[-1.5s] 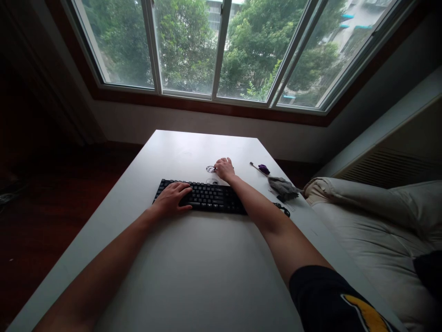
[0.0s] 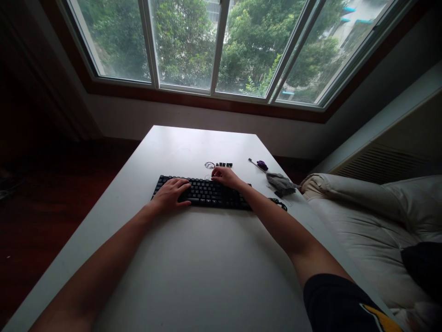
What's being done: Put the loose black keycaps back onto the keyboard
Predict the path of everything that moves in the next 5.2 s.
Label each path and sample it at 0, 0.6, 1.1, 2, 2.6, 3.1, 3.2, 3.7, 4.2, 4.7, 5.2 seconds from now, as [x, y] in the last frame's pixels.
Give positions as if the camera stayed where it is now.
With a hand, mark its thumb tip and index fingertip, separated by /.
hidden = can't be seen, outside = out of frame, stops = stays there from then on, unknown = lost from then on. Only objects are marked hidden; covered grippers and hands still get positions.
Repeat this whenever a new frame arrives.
black keycap: [218, 165] [218, 165] [218, 165] [214, 169] [214, 180] stops

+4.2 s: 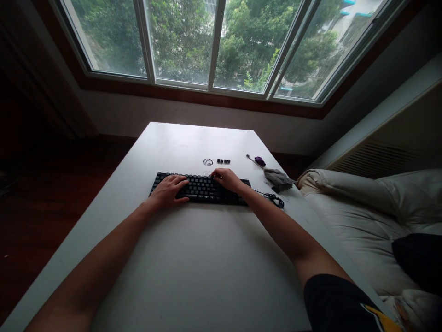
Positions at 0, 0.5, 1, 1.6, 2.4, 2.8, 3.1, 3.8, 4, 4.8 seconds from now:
black keycap: [218, 161] [218, 161] [218, 161] [219, 161] [217, 173] [217, 176] [216, 178] hidden hidden hidden
black keycap: [222, 161] [222, 161] [222, 161] [222, 161] [222, 161] [222, 161] [222, 161] [222, 161] [222, 161] [223, 178]
right hand: [215, 179]/[212, 177] [216, 178]/[214, 176] [215, 179]/[214, 178] [221, 162]/[220, 160] [218, 174]/[217, 172] [219, 178]/[217, 178] [219, 179]/[217, 178] [223, 163]/[223, 159] [223, 163]/[222, 159] [225, 179]/[222, 177]

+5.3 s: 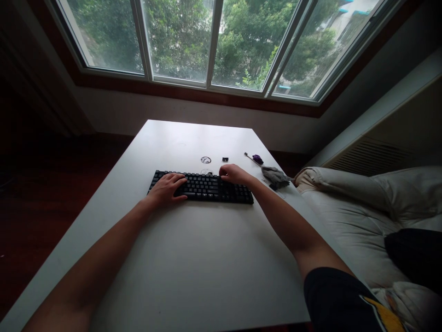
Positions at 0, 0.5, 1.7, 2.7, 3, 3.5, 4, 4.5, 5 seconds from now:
black keycap: [224, 160] [224, 160] [223, 158] [224, 176] hidden hidden hidden hidden hidden
black keycap: [227, 160] [227, 160] [227, 160] [227, 160] [227, 160] [226, 162] [229, 176] [229, 176] hidden
right hand: [224, 178]/[221, 176] [224, 177]/[221, 176] [225, 160]/[223, 159] [226, 177]/[225, 177] [231, 161]/[231, 156] [228, 164]/[227, 162] [232, 178]/[230, 176] [232, 179]/[230, 177] [246, 182]/[246, 175]

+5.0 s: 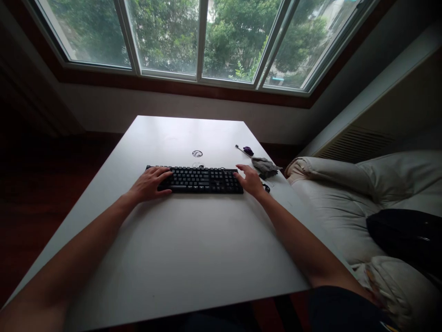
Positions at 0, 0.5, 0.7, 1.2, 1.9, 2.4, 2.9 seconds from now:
black keyboard: [194, 180] [192, 178] [195, 175] [211, 164] [220, 158] stops
left hand: [170, 191]/[174, 175] [152, 188]/[148, 170] [157, 184]/[153, 166] [176, 165]/[172, 156] [188, 159]/[186, 150] [185, 157]/[181, 148] [187, 186]/[189, 175]
right hand: [236, 173]/[236, 166] [232, 189]/[234, 172] [233, 186]/[236, 170] [247, 165]/[250, 159] [254, 157]/[256, 156] [248, 160]/[251, 156] [219, 185]/[218, 177]

